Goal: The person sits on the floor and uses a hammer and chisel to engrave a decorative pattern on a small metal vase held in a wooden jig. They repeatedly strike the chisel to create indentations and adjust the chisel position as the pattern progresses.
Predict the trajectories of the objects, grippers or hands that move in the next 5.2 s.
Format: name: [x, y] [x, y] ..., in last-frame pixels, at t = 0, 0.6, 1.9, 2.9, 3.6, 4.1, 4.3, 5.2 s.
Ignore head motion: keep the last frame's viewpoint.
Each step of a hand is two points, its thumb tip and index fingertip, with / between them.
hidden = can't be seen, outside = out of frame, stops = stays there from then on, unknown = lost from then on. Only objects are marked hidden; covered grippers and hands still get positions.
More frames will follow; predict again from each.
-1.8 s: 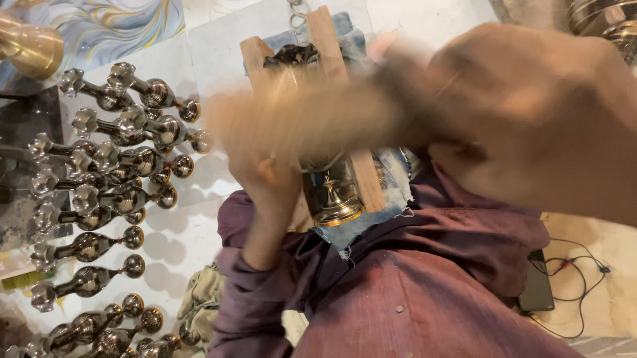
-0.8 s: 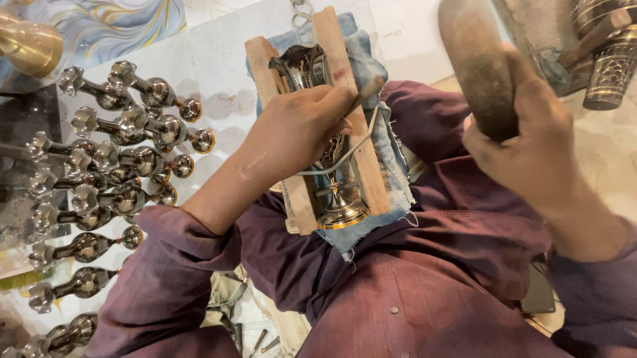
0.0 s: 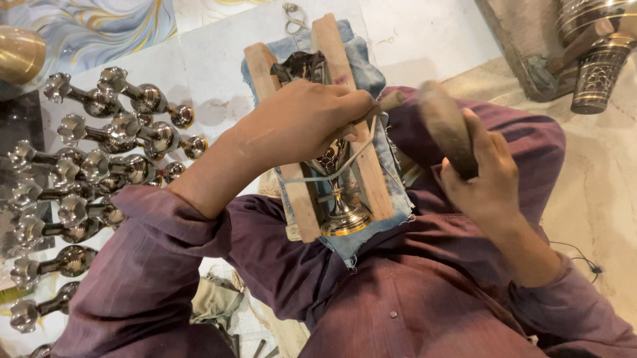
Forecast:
flat wooden mallet: [448, 129] [499, 67] [229, 113] [490, 118] [480, 96] [428, 43] [324, 64] [398, 61]
thin engraving chisel: [378, 107] [368, 105] hidden [374, 134] [356, 121] [309, 109] [291, 117] [222, 158]
left hand: [355, 130]/[357, 109] [347, 128]/[351, 109] [314, 136]/[301, 128] [346, 148]/[355, 133] [338, 138]/[335, 123] [323, 130]/[310, 113] [308, 129]/[293, 125] [249, 154]/[244, 151]
right hand: [445, 163]/[470, 115] [478, 123]/[493, 71] [366, 93]/[270, 48] [462, 153]/[478, 128] [477, 128]/[490, 75] [467, 89]/[436, 54] [418, 78]/[350, 33] [412, 129]/[428, 63]

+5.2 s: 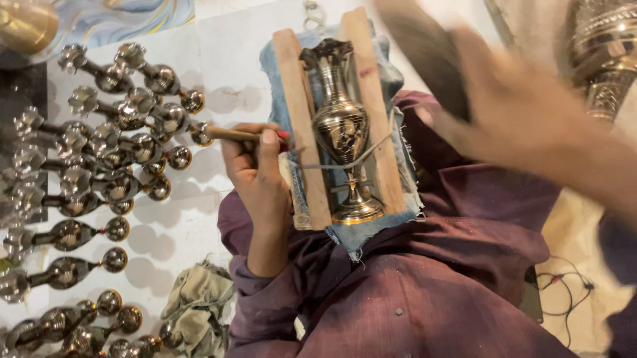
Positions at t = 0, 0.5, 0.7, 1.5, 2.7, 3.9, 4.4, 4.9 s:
flat wooden mallet: [426, 55] [429, 138] [430, 165] [434, 248] [400, 63] [488, 82] [453, 71] [429, 57]
thin engraving chisel: [244, 135] [446, 253] [450, 240] hidden [314, 110] [351, 102] [344, 108] [335, 110]
left hand: [271, 133]/[266, 131] [424, 260]/[439, 217] [423, 260]/[446, 222] [347, 203]/[351, 165] [337, 125]/[312, 109] [349, 122]/[347, 96] [344, 125]/[345, 99] [340, 120]/[336, 97]
right hand: [435, 121]/[457, 58] [433, 302]/[414, 253] [420, 317]/[410, 298] [427, 230]/[431, 220] [483, 99]/[472, 49] [496, 125]/[527, 74] [507, 76]/[521, 53] [494, 61]/[499, 34]

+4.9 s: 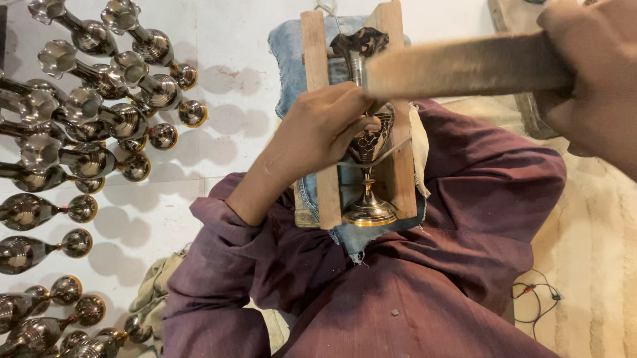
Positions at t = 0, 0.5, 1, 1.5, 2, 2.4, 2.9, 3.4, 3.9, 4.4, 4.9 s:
flat wooden mallet: [470, 67] [377, 39] [244, 81] [427, 55] [518, 133] [481, 43] [341, 69] [204, 108] [346, 77] [467, 147] [494, 148]
thin engraving chisel: [372, 107] [335, 100] [314, 122] [365, 111] [358, 128] [346, 113] [321, 117] [295, 126] [333, 122] [349, 131] [367, 140]
left hand: [376, 119]/[377, 94] [353, 115]/[341, 107] [345, 126]/[329, 126] [371, 132]/[363, 110] [360, 139]/[361, 135] [358, 129]/[348, 114] [339, 123]/[327, 122] [330, 131]/[314, 128] [350, 132]/[339, 123] [367, 157]/[377, 141] [374, 146]/[380, 131]
right hand: [533, 80]/[539, 55] [492, 33]/[468, 6] [443, 61]/[417, 42] [520, 68]/[513, 40] [520, 119]/[538, 114] [523, 72]/[540, 52] [451, 58]/[452, 36] [383, 61]/[366, 43] [451, 69]/[437, 46] [546, 158]/[557, 114] [505, 162]/[535, 132]

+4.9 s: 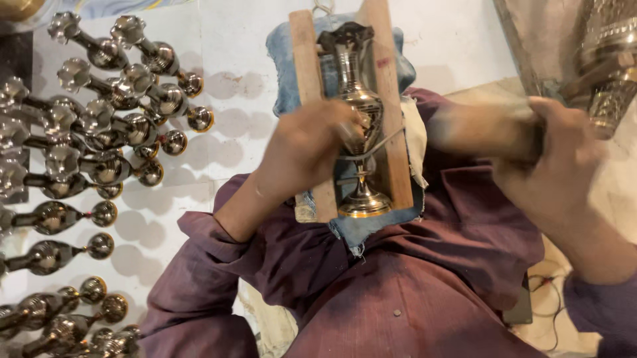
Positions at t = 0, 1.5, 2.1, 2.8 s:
flat wooden mallet: [488, 131] [489, 55] [513, 78] [433, 191]
thin engraving chisel: [350, 129] [370, 95] [408, 92] [277, 8]
left hand: [358, 135]/[361, 119] [383, 110]/[370, 97] [390, 109]/[391, 96] [309, 29]/[303, 12]
right hand: [502, 146]/[529, 111] [534, 94]/[544, 30] [517, 123]/[554, 63] [420, 224]/[444, 187]

